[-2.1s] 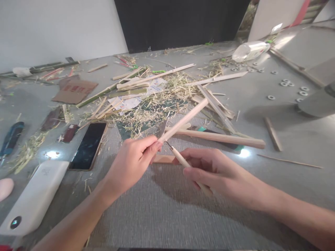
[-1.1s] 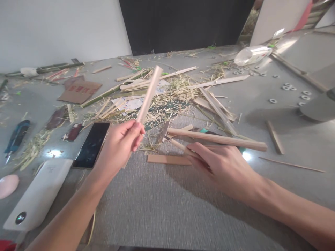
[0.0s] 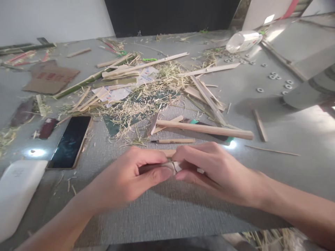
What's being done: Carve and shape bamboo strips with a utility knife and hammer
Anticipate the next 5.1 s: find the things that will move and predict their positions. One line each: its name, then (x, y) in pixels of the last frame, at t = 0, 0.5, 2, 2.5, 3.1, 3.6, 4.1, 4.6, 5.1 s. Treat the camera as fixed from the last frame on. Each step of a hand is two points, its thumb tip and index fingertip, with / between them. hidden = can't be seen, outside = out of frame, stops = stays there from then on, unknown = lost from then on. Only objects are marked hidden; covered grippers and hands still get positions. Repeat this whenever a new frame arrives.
pale bamboo strip: (174, 166) (173, 172) (171, 159) (177, 170) (179, 168) (179, 177) (179, 181) (180, 179) (176, 155)
left hand: (172, 167)/(156, 184) (171, 174)/(158, 190) (164, 162)/(167, 166) (170, 169)/(169, 174) (173, 173)/(165, 179) (177, 182)/(163, 187) (176, 190)/(166, 194) (181, 190)/(168, 193) (164, 164)/(159, 167)
right hand: (175, 175)/(182, 173) (179, 173)/(183, 181) (180, 163)/(184, 173) (178, 172)/(192, 183) (181, 178)/(186, 183) (180, 191)/(190, 191) (181, 195)/(189, 197) (186, 189)/(185, 196) (174, 162)/(182, 170)

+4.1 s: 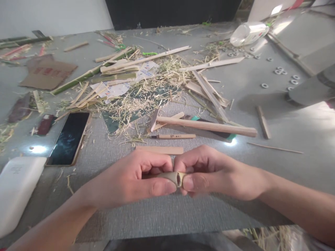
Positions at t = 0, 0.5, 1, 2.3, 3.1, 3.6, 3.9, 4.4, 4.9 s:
pale bamboo strip: (180, 179) (181, 177) (176, 152) (192, 151) (201, 132) (206, 142) (207, 150) (208, 173) (212, 183)
short bamboo strip piece: hidden hidden hidden (155, 157) (165, 183) (157, 160) (155, 158) (157, 152) (159, 154)
left hand: (177, 188)/(166, 192) (182, 188)/(168, 191) (164, 162)/(159, 165) (166, 160)/(158, 166) (167, 186)/(160, 193) (165, 164)/(161, 168) (165, 161)/(158, 168) (167, 152)/(162, 164) (171, 156)/(166, 167)
right hand: (182, 193)/(190, 196) (188, 188)/(186, 194) (175, 160)/(183, 168) (182, 140)/(183, 156) (198, 114)/(194, 127) (178, 155)/(181, 159) (180, 156)/(185, 166) (186, 175)/(189, 182) (187, 180)/(194, 187)

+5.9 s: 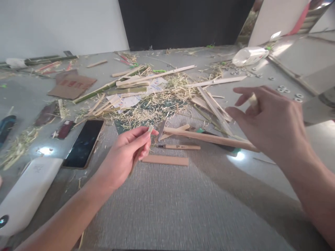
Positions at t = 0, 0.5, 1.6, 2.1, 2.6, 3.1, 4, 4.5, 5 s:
pale bamboo strip: (253, 100) (211, 132) (195, 165) (182, 168) (171, 155) (171, 153) (166, 152) (167, 149) (170, 150)
short bamboo strip piece: (144, 142) (134, 122) (126, 131) stops
wooden-handled hammer: (208, 137) (208, 137) (208, 137) (208, 137) (206, 132) (200, 119) stops
green and black utility knife: (215, 139) (215, 139) (215, 139) (215, 139) (215, 139) (215, 139) (213, 139) (193, 155) (195, 152)
left hand: (152, 131)/(157, 135) (133, 126)/(137, 116) (169, 155)/(175, 158) (181, 164)/(180, 182) (172, 153)/(172, 163) (172, 153)/(171, 160) (169, 146)/(172, 154) (169, 148)/(171, 155) (170, 150)/(171, 162)
right hand: (228, 110)/(229, 99) (199, 136)/(203, 134) (193, 146)/(193, 145) (186, 168)/(190, 165) (206, 133)/(204, 134) (206, 119)/(202, 121) (216, 145)/(207, 140) (192, 162)/(186, 148) (195, 156)/(192, 140)

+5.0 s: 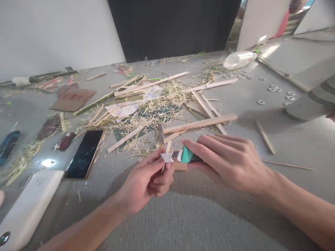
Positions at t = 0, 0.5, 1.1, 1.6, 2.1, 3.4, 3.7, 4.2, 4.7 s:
pale bamboo strip: (166, 156) (161, 152) (163, 148) (164, 153) (163, 152) (157, 162) (154, 161) (159, 157) (178, 167)
green and black utility knife: (189, 156) (194, 150) (189, 149) (198, 132) (201, 139) (180, 161) (177, 160) (192, 136) (190, 137)
left hand: (166, 156)/(167, 168) (165, 153)/(168, 160) (164, 153)/(166, 164) (166, 160)/(165, 171) (165, 155)/(167, 164) (173, 161)/(154, 180) (168, 157)/(156, 178) (170, 158)/(155, 176) (179, 170)/(172, 186)
right hand: (190, 161)/(186, 145) (194, 155)/(188, 141) (189, 154)/(186, 139) (202, 134)/(197, 123) (199, 144)/(192, 135) (179, 168)/(178, 154) (177, 167)/(177, 154) (191, 142)/(188, 137) (189, 144)/(187, 141)

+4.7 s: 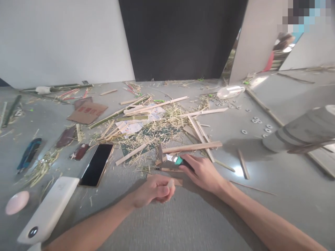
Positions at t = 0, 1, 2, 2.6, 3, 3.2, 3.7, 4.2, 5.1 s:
pale bamboo strip: (171, 185) (169, 184) (163, 179) (166, 179) (167, 179) (167, 180) (167, 183) (167, 184) (167, 187)
left hand: (171, 190)/(166, 199) (172, 192)/(165, 199) (166, 178)/(165, 190) (167, 181)/(167, 193) (167, 183)/(168, 194) (168, 184)/(168, 195) (169, 187)/(168, 197) (169, 188)/(168, 198) (170, 194)/(168, 202)
right hand: (182, 166)/(180, 162) (178, 165)/(177, 161) (177, 167)/(176, 161) (177, 168)/(176, 161) (178, 168)/(176, 161) (178, 168)/(176, 161) (178, 169)/(176, 162) (178, 170)/(176, 163) (178, 173)/(176, 166)

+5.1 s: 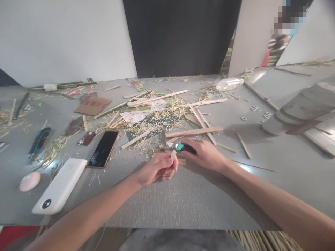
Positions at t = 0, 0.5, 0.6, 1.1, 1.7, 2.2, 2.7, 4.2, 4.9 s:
pale bamboo strip: (173, 156) (173, 156) (173, 156) (165, 147) (166, 151) (162, 152) (163, 150) (162, 154) (161, 153)
green and black utility knife: (183, 147) (183, 148) (183, 148) (188, 143) (184, 153) (182, 151) stops
left hand: (176, 160)/(174, 171) (176, 160)/(174, 171) (176, 160)/(174, 171) (173, 150)/(171, 156) (176, 156)/(164, 164) (170, 151)/(160, 163) (173, 155)/(160, 162) (174, 158)/(164, 165) (173, 154)/(158, 164)
right hand: (182, 151)/(179, 147) (182, 151)/(180, 148) (182, 152)/(180, 148) (187, 146)/(184, 144) (184, 157)/(180, 150) stops

